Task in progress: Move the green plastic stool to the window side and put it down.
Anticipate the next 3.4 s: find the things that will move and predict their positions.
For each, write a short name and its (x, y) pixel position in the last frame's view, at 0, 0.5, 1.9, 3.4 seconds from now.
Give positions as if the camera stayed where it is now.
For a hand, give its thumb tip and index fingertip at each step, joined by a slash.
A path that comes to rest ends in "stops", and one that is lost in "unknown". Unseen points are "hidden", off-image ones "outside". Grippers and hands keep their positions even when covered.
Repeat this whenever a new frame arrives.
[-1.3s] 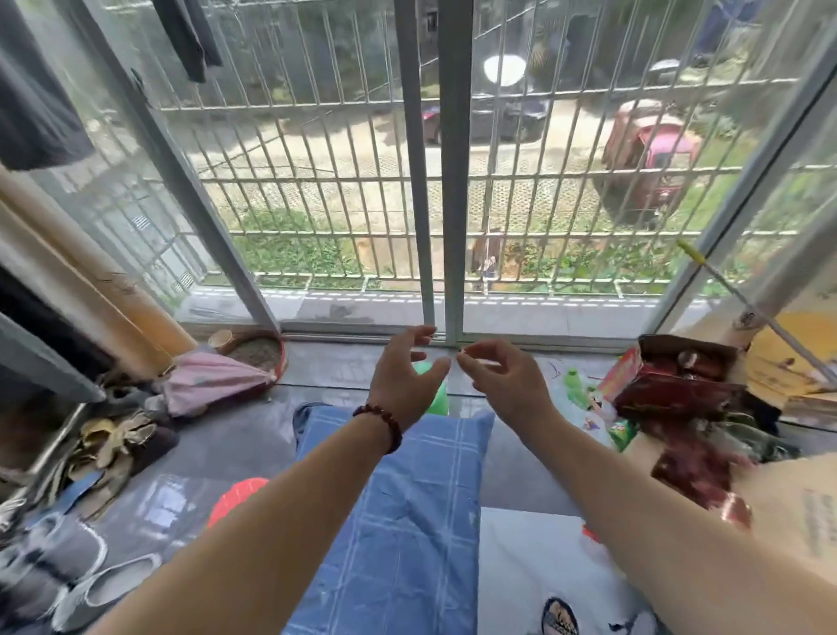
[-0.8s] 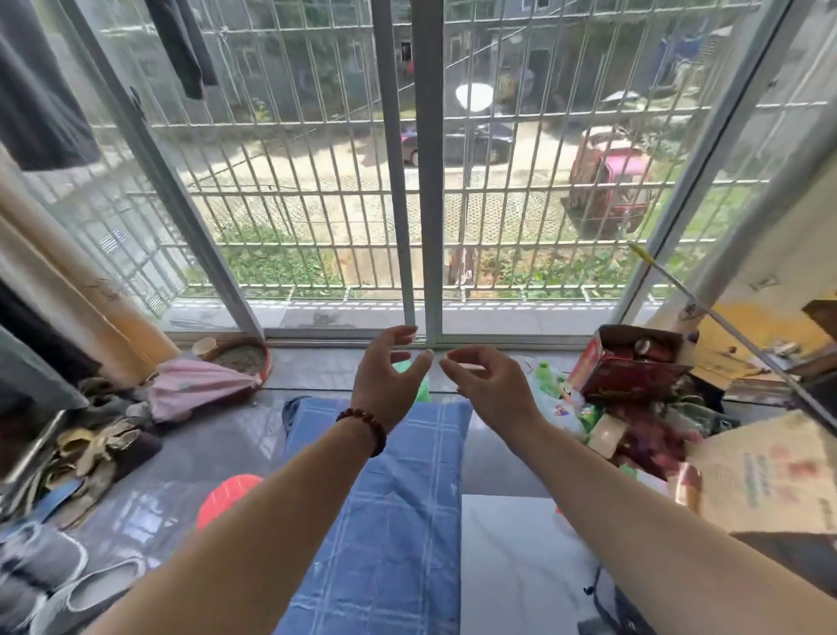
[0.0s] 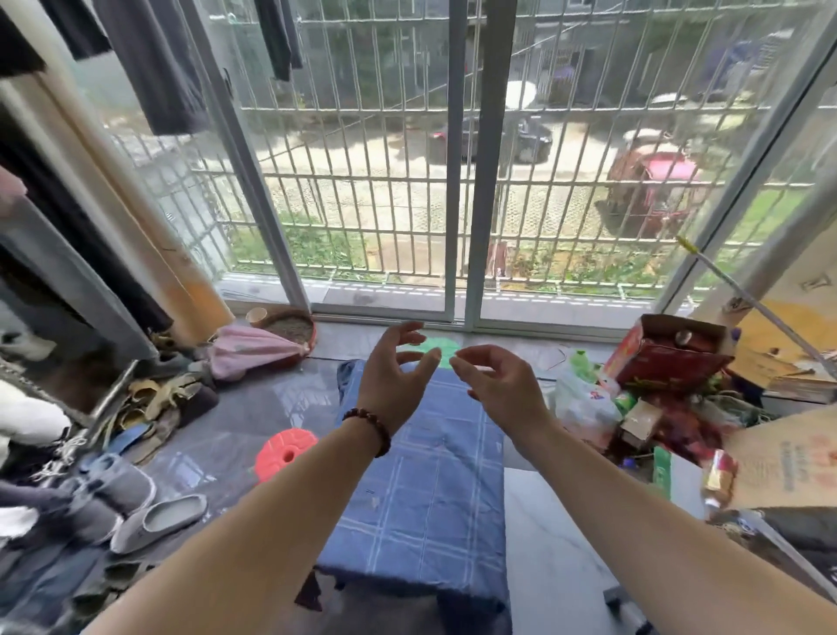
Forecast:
left hand: (435, 346)/(424, 323) (238, 362)/(231, 336) (238, 385)/(242, 373) (271, 477)/(277, 463)
right hand: (452, 357)/(455, 357) (255, 362)/(262, 363) (249, 373)/(250, 373) (283, 468)/(284, 453)

